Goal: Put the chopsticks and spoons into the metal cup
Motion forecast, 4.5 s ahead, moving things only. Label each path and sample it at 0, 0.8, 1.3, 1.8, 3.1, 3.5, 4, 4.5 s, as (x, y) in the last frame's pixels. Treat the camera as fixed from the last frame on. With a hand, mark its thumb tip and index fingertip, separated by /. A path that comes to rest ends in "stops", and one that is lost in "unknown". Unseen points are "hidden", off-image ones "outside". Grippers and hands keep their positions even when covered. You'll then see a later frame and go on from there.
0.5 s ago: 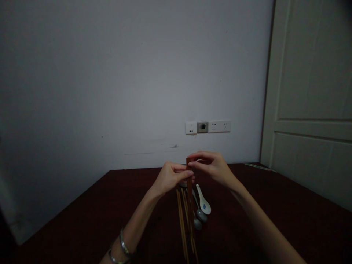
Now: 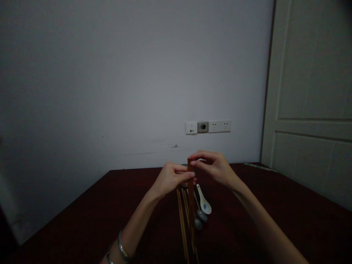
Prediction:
reddish-brown pair of chopsticks: (191, 192) (190, 192) (187, 191) (185, 191) (183, 191) (186, 156) (182, 148) (181, 159)
left hand: (195, 174)/(197, 178) (193, 172)/(195, 176) (189, 169)/(190, 172) (188, 168)/(189, 171) (182, 167)/(185, 161) (165, 163)/(167, 164) (160, 176)/(161, 180) (160, 177)/(160, 180)
right hand: (193, 163)/(189, 161) (202, 158)/(196, 152) (190, 184)/(184, 179) (186, 185)/(182, 183) (182, 184)/(181, 185) (186, 149)/(186, 150) (180, 142)/(182, 143) (180, 155)/(180, 155)

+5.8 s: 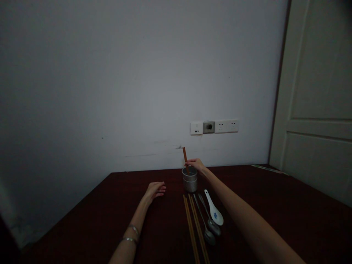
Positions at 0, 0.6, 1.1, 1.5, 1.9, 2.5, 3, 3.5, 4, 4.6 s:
light bamboo pair of chopsticks: (191, 230) (191, 230) (191, 230) (191, 230) (191, 230) (191, 230) (189, 231) (188, 220) (199, 198) (196, 195)
left hand: (164, 182)/(164, 184) (165, 183)/(164, 185) (165, 184)/(165, 185) (166, 185)/(166, 187) (178, 197)/(177, 202) (189, 210)/(185, 213) (191, 210)/(188, 209) (189, 196)/(185, 198) (201, 175)/(197, 176) (199, 174)/(194, 175)
right hand: (186, 163)/(185, 164) (190, 163)/(189, 164) (220, 188)/(217, 184) (222, 194)/(219, 190) (222, 195)/(219, 190) (222, 195)/(218, 190) (222, 195)/(219, 190) (223, 195)/(219, 190) (217, 185)/(213, 183) (206, 193)/(197, 186)

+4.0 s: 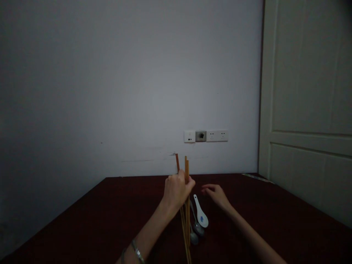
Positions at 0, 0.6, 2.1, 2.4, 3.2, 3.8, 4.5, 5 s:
right hand: (205, 189)/(201, 188) (188, 191)/(183, 187) (186, 190)/(183, 192) (186, 190)/(182, 192) (187, 189)/(182, 191) (187, 188)/(182, 186) (187, 188)/(183, 190) (184, 193)/(181, 197)

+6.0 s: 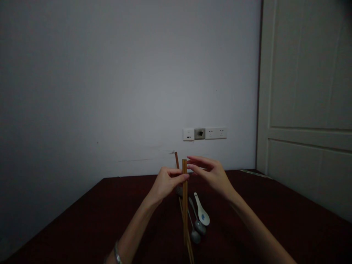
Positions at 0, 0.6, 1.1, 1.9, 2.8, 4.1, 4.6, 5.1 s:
light bamboo pair of chopsticks: (185, 201) (190, 203) (188, 201) (180, 197) (181, 196) (181, 162) (181, 168) (181, 170)
left hand: (189, 176)/(192, 176) (194, 181)/(195, 186) (190, 176)/(192, 177) (183, 171)/(183, 175) (175, 165)/(175, 160) (152, 191)/(155, 190) stops
right hand: (192, 167)/(187, 159) (192, 166)/(188, 165) (192, 165)/(189, 157) (179, 189)/(180, 190) (180, 186)/(180, 188) (180, 157)/(181, 158) (180, 165)/(181, 167) (181, 167)/(182, 169)

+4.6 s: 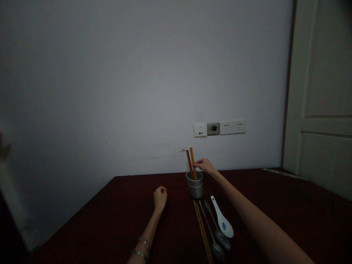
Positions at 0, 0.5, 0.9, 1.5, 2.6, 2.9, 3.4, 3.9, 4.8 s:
light bamboo pair of chopsticks: (194, 168) (195, 169) (194, 169) (191, 170) (210, 187) stops
left hand: (163, 192)/(167, 191) (163, 192)/(167, 191) (163, 192)/(167, 191) (163, 192)/(167, 191) (164, 192)/(168, 191) (166, 189)/(168, 189) (196, 211)/(194, 215) (204, 220)/(201, 220) (204, 219)/(200, 217)
right hand: (193, 164)/(194, 166) (193, 167)/(194, 168) (193, 167)/(193, 168) (193, 169)/(193, 169) (239, 202)/(238, 196) stops

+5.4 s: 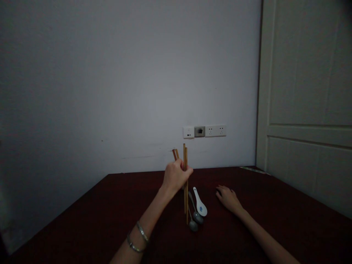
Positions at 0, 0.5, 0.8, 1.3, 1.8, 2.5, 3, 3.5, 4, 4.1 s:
right hand: (218, 193)/(216, 189) (215, 192)/(212, 182) (196, 178)/(187, 170) (183, 183)/(182, 184) (185, 182)/(184, 187) (188, 183)/(183, 184) (189, 183)/(183, 184) stops

